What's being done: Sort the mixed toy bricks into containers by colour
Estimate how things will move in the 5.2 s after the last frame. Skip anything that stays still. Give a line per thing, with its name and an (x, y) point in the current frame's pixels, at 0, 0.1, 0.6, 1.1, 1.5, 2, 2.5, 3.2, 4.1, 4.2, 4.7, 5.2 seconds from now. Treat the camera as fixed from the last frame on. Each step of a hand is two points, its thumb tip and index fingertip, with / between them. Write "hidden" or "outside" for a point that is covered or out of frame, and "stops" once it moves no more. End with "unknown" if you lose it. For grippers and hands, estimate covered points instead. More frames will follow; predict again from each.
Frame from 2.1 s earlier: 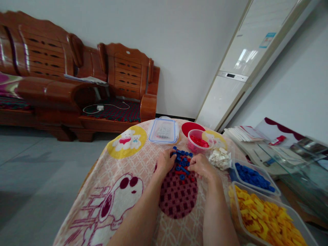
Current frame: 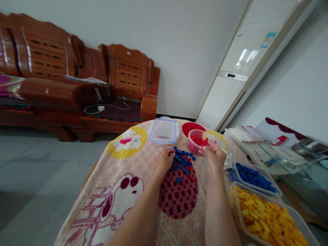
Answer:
right hand: (203, 145)/(206, 142) (205, 145)/(208, 142) (193, 156)/(190, 156) (185, 160)/(185, 162) (191, 157)/(190, 159) (194, 158)/(194, 160) (257, 162)/(249, 156) (188, 155)/(189, 157) (238, 155)/(247, 153) (238, 155)/(246, 152) (186, 152)/(184, 154) (179, 160)/(179, 159)

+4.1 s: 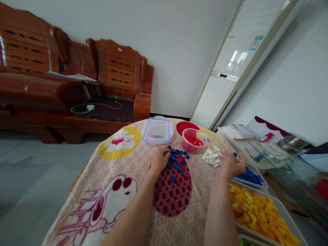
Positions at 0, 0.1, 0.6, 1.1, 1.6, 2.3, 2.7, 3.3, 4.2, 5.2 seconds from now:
left hand: (168, 153)/(171, 151) (169, 153)/(171, 151) (169, 153)/(171, 151) (168, 154)/(172, 152) (169, 153)/(172, 152) (169, 154)/(171, 152) (173, 157)/(177, 155) (169, 154)/(172, 153) stops
right hand: (229, 152)/(237, 150) (229, 152)/(236, 149) (179, 151)/(178, 153) (173, 159)/(173, 158) (180, 151)/(182, 150) (212, 145)/(212, 143) (190, 145)/(188, 147) (173, 163)/(175, 163) (234, 155)/(244, 154) (172, 168)/(174, 169)

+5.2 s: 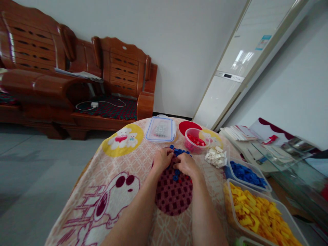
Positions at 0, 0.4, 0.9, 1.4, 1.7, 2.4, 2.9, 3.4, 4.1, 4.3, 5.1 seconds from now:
small blue square brick: hidden hidden (214, 147) (212, 153) (212, 153) (212, 153) (212, 153) (212, 153) (212, 153) (212, 153) hidden
right hand: (175, 167)/(177, 168) (178, 160)/(179, 162) (217, 145)/(216, 147) (226, 150)/(233, 146) (202, 143)/(200, 144) (168, 167)/(167, 165) (183, 155)/(184, 153) (231, 154)/(235, 150) (221, 148)/(216, 148) (218, 148)/(214, 150) (232, 153)/(239, 149)

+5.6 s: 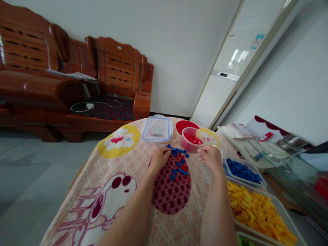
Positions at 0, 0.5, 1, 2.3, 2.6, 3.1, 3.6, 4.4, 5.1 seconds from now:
long blue brick: (182, 172) (190, 158) (197, 146) hidden hidden hidden hidden hidden hidden
small blue brick: (174, 172) (174, 172) (174, 172) hidden hidden (235, 156) hidden hidden hidden
right hand: (199, 151)/(197, 154) (181, 165)/(178, 163) (197, 146)/(199, 140) (172, 171)/(174, 168) (175, 164)/(174, 164) (230, 153)/(233, 148) (188, 147)/(186, 148) (172, 162)/(169, 161) (172, 160)/(171, 159)

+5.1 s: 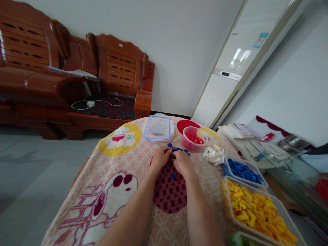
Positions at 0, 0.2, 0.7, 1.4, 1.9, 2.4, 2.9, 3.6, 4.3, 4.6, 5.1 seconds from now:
left hand: (170, 151)/(174, 151) (170, 151)/(173, 151) (169, 151)/(174, 151) (170, 151)/(173, 150) (170, 151)/(173, 150) (170, 151)/(172, 150) (170, 152)/(173, 151) (170, 151)/(173, 151) (169, 150)/(172, 148) (169, 150)/(172, 144) (170, 153)/(173, 145)
right hand: (173, 159)/(172, 158) (172, 160)/(170, 159) (172, 157)/(171, 159) (178, 155)/(176, 156) (192, 149)/(191, 149) (225, 152)/(230, 147) (208, 151)/(204, 150) (188, 155)/(186, 157) (189, 149)/(187, 151) (185, 153)/(184, 154) (177, 153)/(175, 147)

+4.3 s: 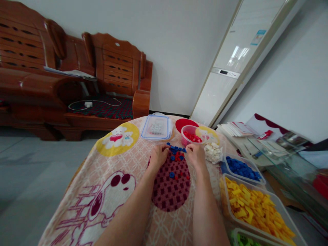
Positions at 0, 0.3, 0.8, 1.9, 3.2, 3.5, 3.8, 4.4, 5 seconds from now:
round blue brick: hidden hidden hidden (187, 158) (191, 162) (191, 162) (191, 162) (191, 162) (201, 150)
right hand: (187, 148)/(185, 149) (183, 152)/(183, 153) (176, 152)/(173, 146) (167, 149)/(167, 144) (191, 164)/(192, 164) (193, 163)/(191, 161) (218, 151)/(220, 149) (196, 153)/(194, 152) (199, 150)/(200, 148)

